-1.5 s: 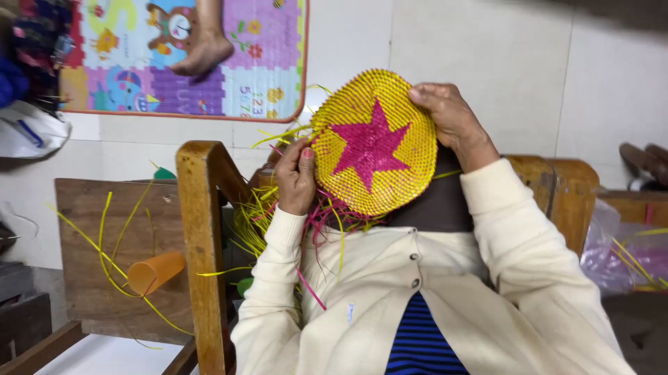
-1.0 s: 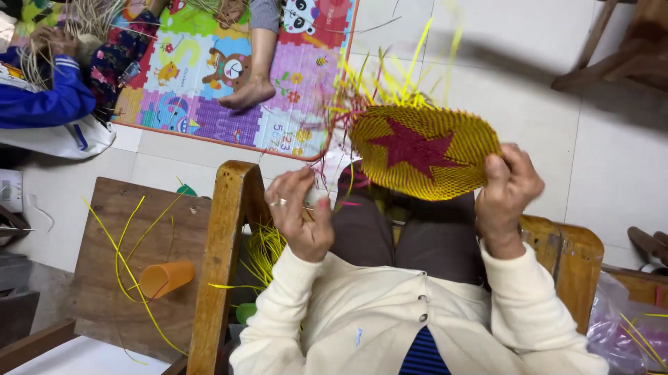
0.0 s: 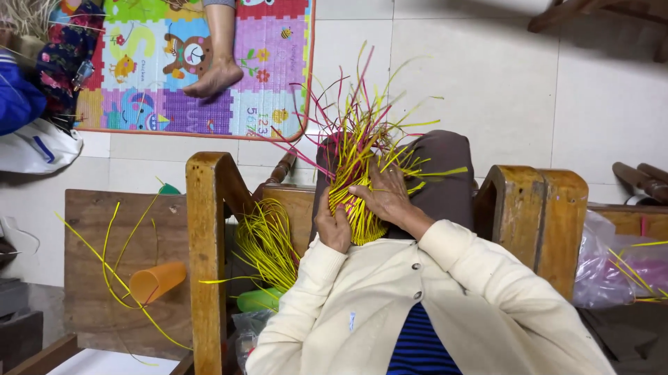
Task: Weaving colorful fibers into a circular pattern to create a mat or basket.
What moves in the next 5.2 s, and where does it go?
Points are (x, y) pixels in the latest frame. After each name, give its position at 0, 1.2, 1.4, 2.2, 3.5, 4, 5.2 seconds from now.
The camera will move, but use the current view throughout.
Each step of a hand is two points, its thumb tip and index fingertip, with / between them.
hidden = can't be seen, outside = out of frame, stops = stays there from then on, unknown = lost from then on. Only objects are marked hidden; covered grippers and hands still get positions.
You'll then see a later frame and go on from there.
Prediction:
yellow and pink woven basket with loose strands: (364, 196) (355, 188) (356, 183) (360, 186) (353, 174) stops
left hand: (338, 204)/(332, 185) (333, 146)/(322, 135) (322, 168)/(296, 145) (338, 172)/(338, 172) (326, 172)/(335, 177) (333, 185)/(340, 183) (335, 182)/(334, 178)
right hand: (346, 186)/(371, 158) (358, 176)/(373, 150) (381, 153)/(399, 122) (364, 177)/(372, 160) (343, 193)/(352, 150) (352, 211)/(360, 169) (343, 183)/(330, 179)

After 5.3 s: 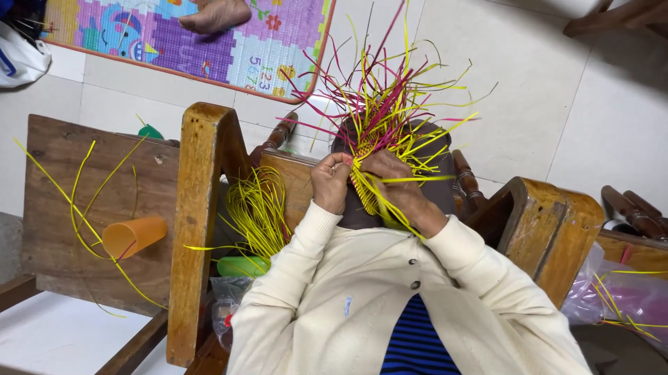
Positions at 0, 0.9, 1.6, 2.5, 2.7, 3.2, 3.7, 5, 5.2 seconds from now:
left hand: (347, 163)/(351, 158) (351, 164)/(354, 159) (361, 163)/(361, 158) (361, 163)/(361, 152) (357, 159)/(360, 155) (349, 157)/(353, 161) (352, 158)/(353, 161) (344, 154)/(341, 159) (344, 151)/(347, 160)
right hand: (362, 175)/(357, 171) (360, 162)/(356, 155) (373, 156)/(372, 158) (367, 158)/(363, 156) (356, 168)/(353, 166) (356, 171)/(349, 164) (360, 159)/(360, 161) (352, 170)/(360, 167) (347, 164)/(352, 161)

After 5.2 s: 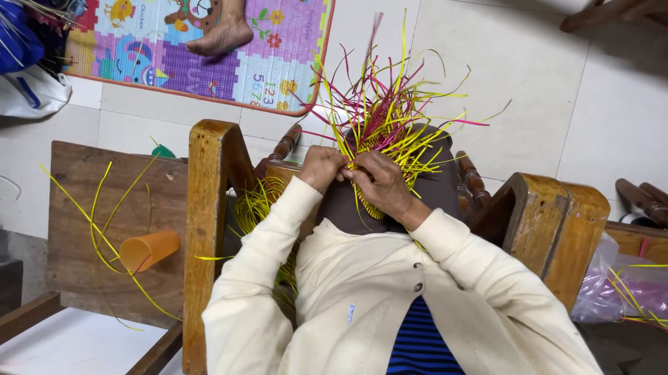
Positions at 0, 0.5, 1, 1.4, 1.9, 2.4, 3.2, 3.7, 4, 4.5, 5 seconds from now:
right hand: (347, 169)/(352, 166) (350, 168)/(348, 160) (364, 153)/(369, 158) (358, 155)/(363, 158) (362, 153)/(361, 151) (378, 149)/(376, 142) (357, 165)/(349, 160) (351, 149)/(340, 149) (363, 151)/(357, 143) (370, 173)/(371, 172) (345, 137)/(343, 139)

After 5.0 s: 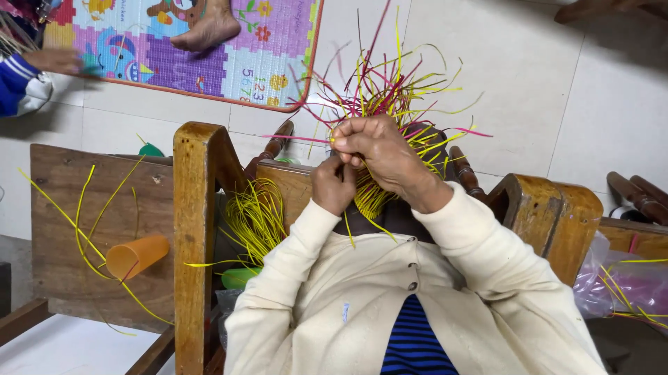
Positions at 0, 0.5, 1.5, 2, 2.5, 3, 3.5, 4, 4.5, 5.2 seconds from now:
left hand: (349, 163)/(350, 164) (349, 156)/(351, 158) (343, 167)/(350, 165) (342, 166)/(348, 164) (336, 165)/(337, 162) (341, 160)/(339, 158) (332, 164)/(338, 162) (342, 156)/(344, 163) (346, 162)/(347, 166) (351, 173)/(353, 172)
right hand: (336, 140)/(334, 141) (353, 164)/(348, 161) (370, 182)/(359, 182) (360, 173)/(359, 166) (360, 164)/(359, 165) (358, 168)/(356, 167) (359, 167)/(358, 167) (358, 173)/(355, 171) (356, 182)/(350, 178) (359, 177)/(354, 171)

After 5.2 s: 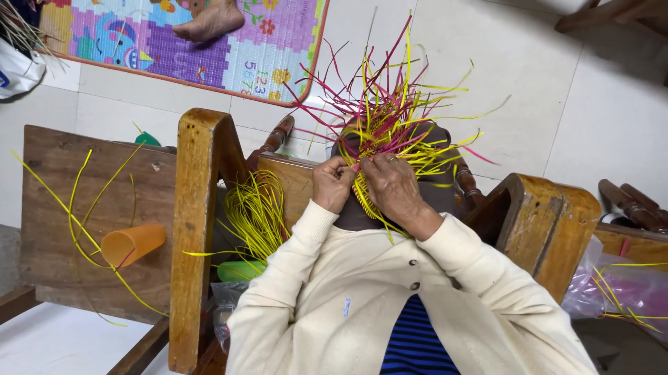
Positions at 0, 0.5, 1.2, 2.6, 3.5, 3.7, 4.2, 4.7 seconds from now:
left hand: (354, 168)/(357, 167) (358, 168)/(360, 162) (354, 167)/(357, 170) (349, 165)/(354, 171) (348, 161)/(350, 164) (343, 159)/(346, 168) (348, 157)/(353, 164) (353, 167)/(358, 166)
right hand: (365, 170)/(360, 165) (363, 170)/(361, 155) (359, 170)/(354, 170) (357, 158)/(356, 160) (361, 175)/(354, 179) (357, 177)/(352, 175) (358, 162)/(360, 167) (363, 164)/(359, 166)

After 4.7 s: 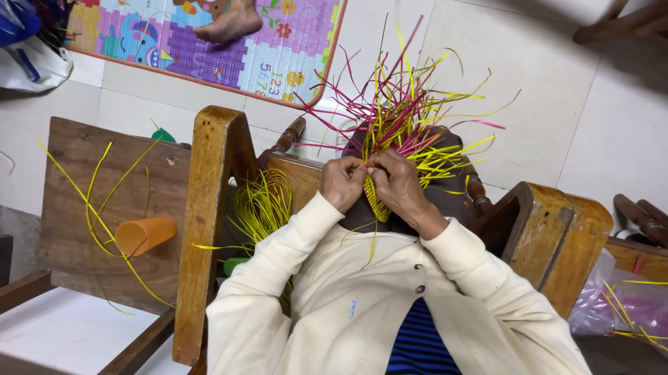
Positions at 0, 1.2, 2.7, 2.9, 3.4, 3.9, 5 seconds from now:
right hand: (373, 166)/(369, 168) (404, 168)/(405, 174) (376, 159)/(368, 160) (370, 152)/(370, 148) (372, 177)/(368, 176) (377, 165)/(378, 165) (371, 169)/(368, 163)

